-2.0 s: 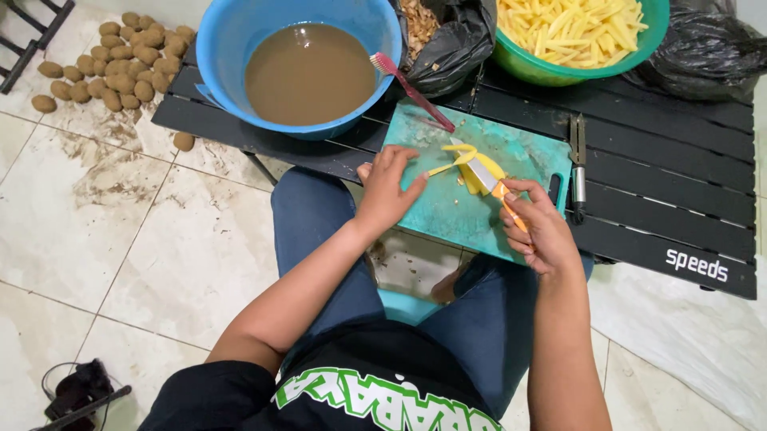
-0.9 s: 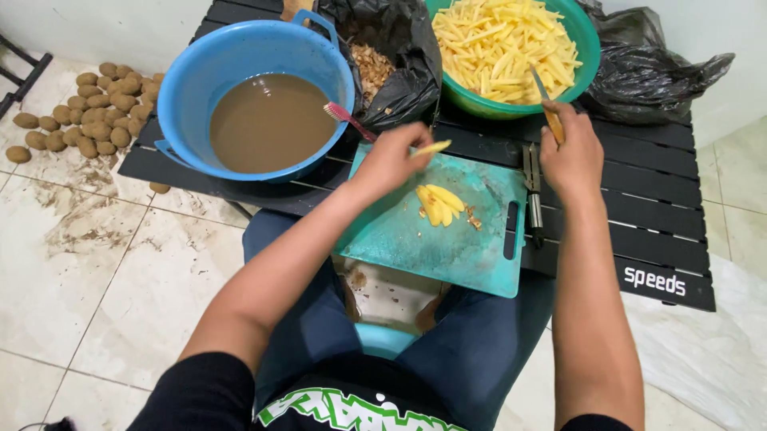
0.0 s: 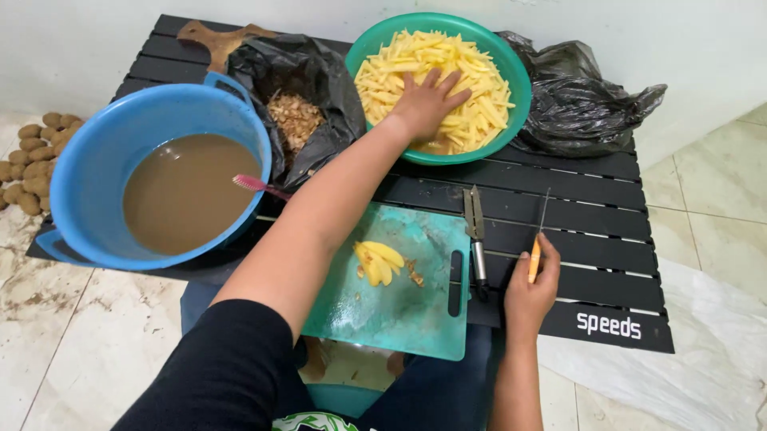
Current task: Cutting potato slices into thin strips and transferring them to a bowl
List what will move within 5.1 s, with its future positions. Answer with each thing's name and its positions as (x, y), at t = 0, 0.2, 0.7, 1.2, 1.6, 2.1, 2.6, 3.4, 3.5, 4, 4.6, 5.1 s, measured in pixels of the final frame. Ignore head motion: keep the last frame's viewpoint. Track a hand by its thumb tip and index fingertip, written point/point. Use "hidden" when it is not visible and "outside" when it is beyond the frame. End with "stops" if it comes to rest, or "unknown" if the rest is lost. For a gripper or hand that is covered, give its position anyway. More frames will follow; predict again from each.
orange-handled knife: (538, 238) (541, 239) (542, 239) (546, 238) (541, 238) (540, 237) (507, 245) (393, 300) (391, 300) (378, 323) (374, 335) (373, 334)
left hand: (442, 142)/(469, 90) (442, 100)/(470, 83) (435, 166)/(457, 141) (438, 134)/(462, 112) (436, 98)/(473, 73) (454, 143)/(459, 114) (379, 251)/(379, 245) (347, 265)/(349, 254) (346, 265)/(351, 253) (345, 266)/(346, 254) (346, 264)/(345, 256) (342, 262)/(338, 257)
right hand: (526, 259)/(539, 238) (527, 259)/(542, 239) (528, 258)/(542, 241) (532, 259)/(549, 239) (528, 258)/(545, 238) (528, 258)/(544, 236) (503, 262)/(517, 244) (398, 321)/(402, 299) (396, 323)/(400, 299) (383, 342)/(384, 318) (378, 360)/(377, 332) (379, 358)/(379, 330)

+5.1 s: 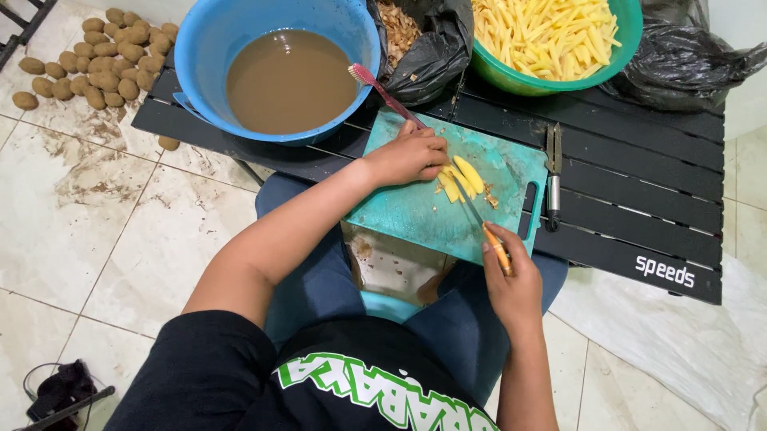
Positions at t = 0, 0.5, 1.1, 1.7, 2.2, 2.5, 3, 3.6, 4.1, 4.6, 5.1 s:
orange-handled knife: (482, 224) (475, 224) (461, 232) (474, 232) (465, 219) (460, 211) (511, 210) (445, 204) (446, 202) (444, 216) (447, 208)
yellow potato slice: hidden hidden hidden (417, 152) (395, 188) (399, 184) (401, 185) (414, 179) stops
left hand: (440, 171)/(436, 166) (440, 171)/(435, 166) (439, 172)/(438, 166) (401, 157)/(406, 149) (380, 185)/(385, 182) (386, 178)/(391, 176) (411, 191)/(396, 167) (405, 205)/(407, 187) (404, 195)/(410, 182) (393, 174)/(407, 171) (395, 173)/(410, 165)
right hand: (485, 245)/(488, 221) (476, 245)/(477, 222) (465, 253)/(463, 230) (479, 255)/(479, 232) (468, 238)/(468, 215) (466, 234)/(471, 215) (499, 238)/(515, 220) (449, 228)/(455, 214) (448, 225)/(456, 211) (451, 230)/(452, 215) (456, 223)/(453, 208)

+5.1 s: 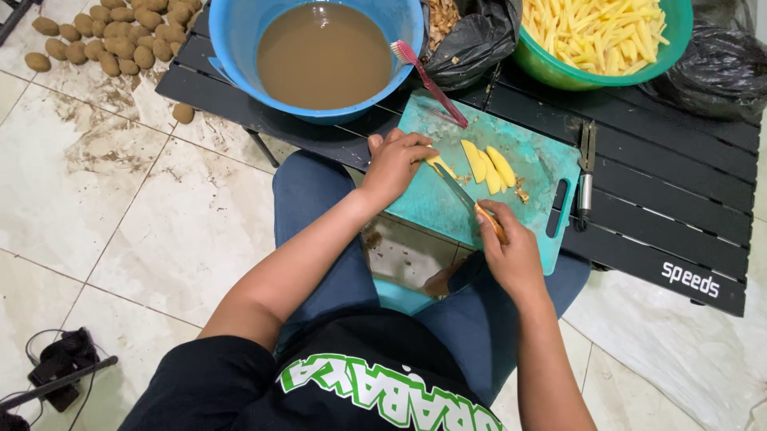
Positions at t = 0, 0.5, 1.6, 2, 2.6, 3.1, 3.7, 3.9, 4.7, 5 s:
orange-handled knife: (472, 204) (473, 202) (482, 211) (479, 211) (463, 210) (460, 211) (452, 213) (457, 217) (461, 205) (465, 213)
yellow potato slice: (440, 166) (439, 165) (443, 163) (433, 160) (434, 162) (434, 162) (434, 160) (434, 159) (427, 151) (425, 172)
left hand: (417, 163)/(434, 157) (416, 164)/(433, 157) (426, 165)/(431, 161) (428, 181)/(428, 169) (433, 188)/(434, 172) (434, 188)/(435, 173) (435, 186)/(434, 173) (431, 185)/(432, 173) (425, 166)/(418, 153) (419, 183)/(415, 172)
right hand: (480, 220)/(477, 204) (482, 218)/(480, 203) (490, 224)/(489, 214) (483, 228)/(485, 214) (470, 225)/(470, 212) (462, 228)/(465, 216) (453, 231)/(456, 213) (456, 240)/(459, 224) (466, 222)/(465, 210) (467, 230)/(469, 214)

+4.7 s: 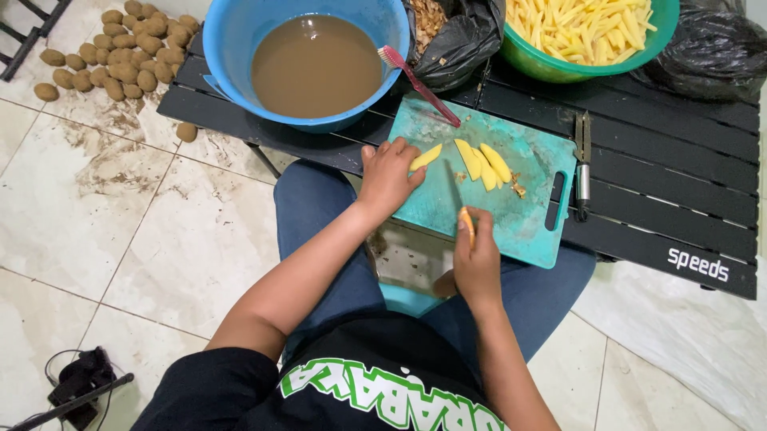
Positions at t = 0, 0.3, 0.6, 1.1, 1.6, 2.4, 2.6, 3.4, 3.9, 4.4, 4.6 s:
orange-handled knife: (461, 207) (465, 215) (447, 227) (449, 228) (457, 224) (478, 221) (479, 218) (487, 204) (510, 213) (501, 214) (506, 225)
yellow potato slice: (425, 157) (425, 177) (428, 176) (430, 176) (431, 175) (429, 167) (429, 167) (428, 171) (429, 171) (426, 162) (420, 161)
left hand: (425, 172)/(416, 159) (419, 188)/(414, 177) (425, 189)/(425, 174) (431, 186)/(425, 176) (429, 186)/(428, 176) (417, 170)/(434, 168) (419, 170)/(434, 169) (422, 170)/(433, 171) (422, 171)/(426, 167) (421, 173)/(422, 161) (420, 169)/(419, 160)
right hand: (468, 224)/(466, 212) (469, 232)/(470, 216) (445, 247)/(447, 231) (445, 249)/(447, 235) (458, 242)/(459, 227) (484, 232)/(484, 216) (486, 230)/(483, 214) (495, 216)/(493, 204) (519, 225)/(518, 210) (509, 227)/(508, 212) (514, 238)/(514, 223)

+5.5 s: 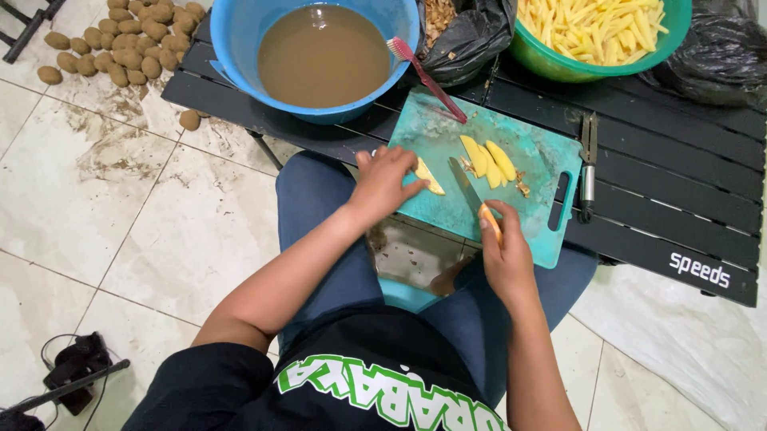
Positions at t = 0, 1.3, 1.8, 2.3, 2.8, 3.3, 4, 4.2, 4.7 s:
orange-handled knife: (478, 206) (463, 176) (482, 216) (472, 182) (462, 180) (489, 227) (458, 181) (460, 185) (485, 228)
yellow potato slice: (428, 176) (442, 171) stops
left hand: (424, 185)/(413, 173) (439, 181)/(433, 163) (437, 179)/(433, 163) (434, 174)/(432, 164) (436, 172)/(432, 164) (434, 171)/(431, 164) stops
right hand: (484, 222)/(486, 203) (466, 182)/(463, 182) (482, 229)/(480, 215) (474, 194)/(473, 184) (466, 193)/(464, 185) (493, 239)/(491, 224) (461, 189)/(459, 179) (464, 199)/(461, 187) (490, 243)/(486, 226)

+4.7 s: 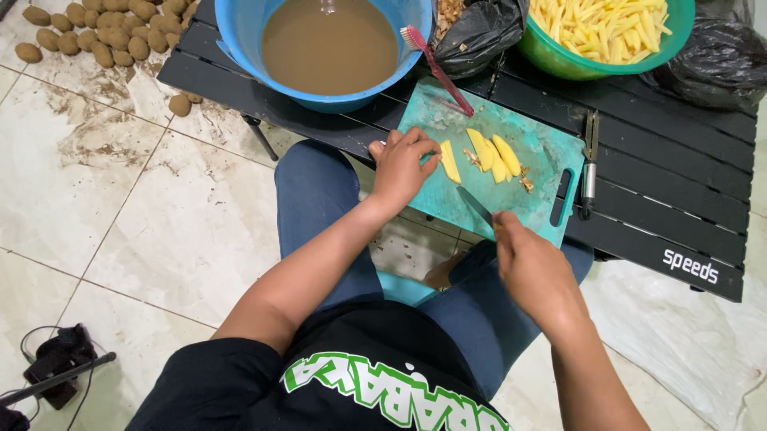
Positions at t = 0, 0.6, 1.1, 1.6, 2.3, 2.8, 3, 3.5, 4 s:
orange-handled knife: (494, 223) (493, 182) (488, 197) (508, 202) (574, 213) (585, 209) stops
yellow potato slice: (449, 162) (451, 162) (448, 164) (466, 144) hidden hidden hidden hidden hidden
left hand: (437, 159)/(436, 158) (438, 164)/(436, 156) (440, 164)/(440, 161) (475, 152)/(466, 157) (598, 19)/(586, 29) (610, 33)/(626, 22) (570, 49)/(601, 44) (614, 28)/outside (610, 31)/(602, 30)
right hand: (498, 238)/(493, 220) (499, 198)/(494, 180) (505, 201)/(496, 188) (527, 210)/(520, 195) (592, 226)/(580, 213) (601, 223)/(591, 209) stops

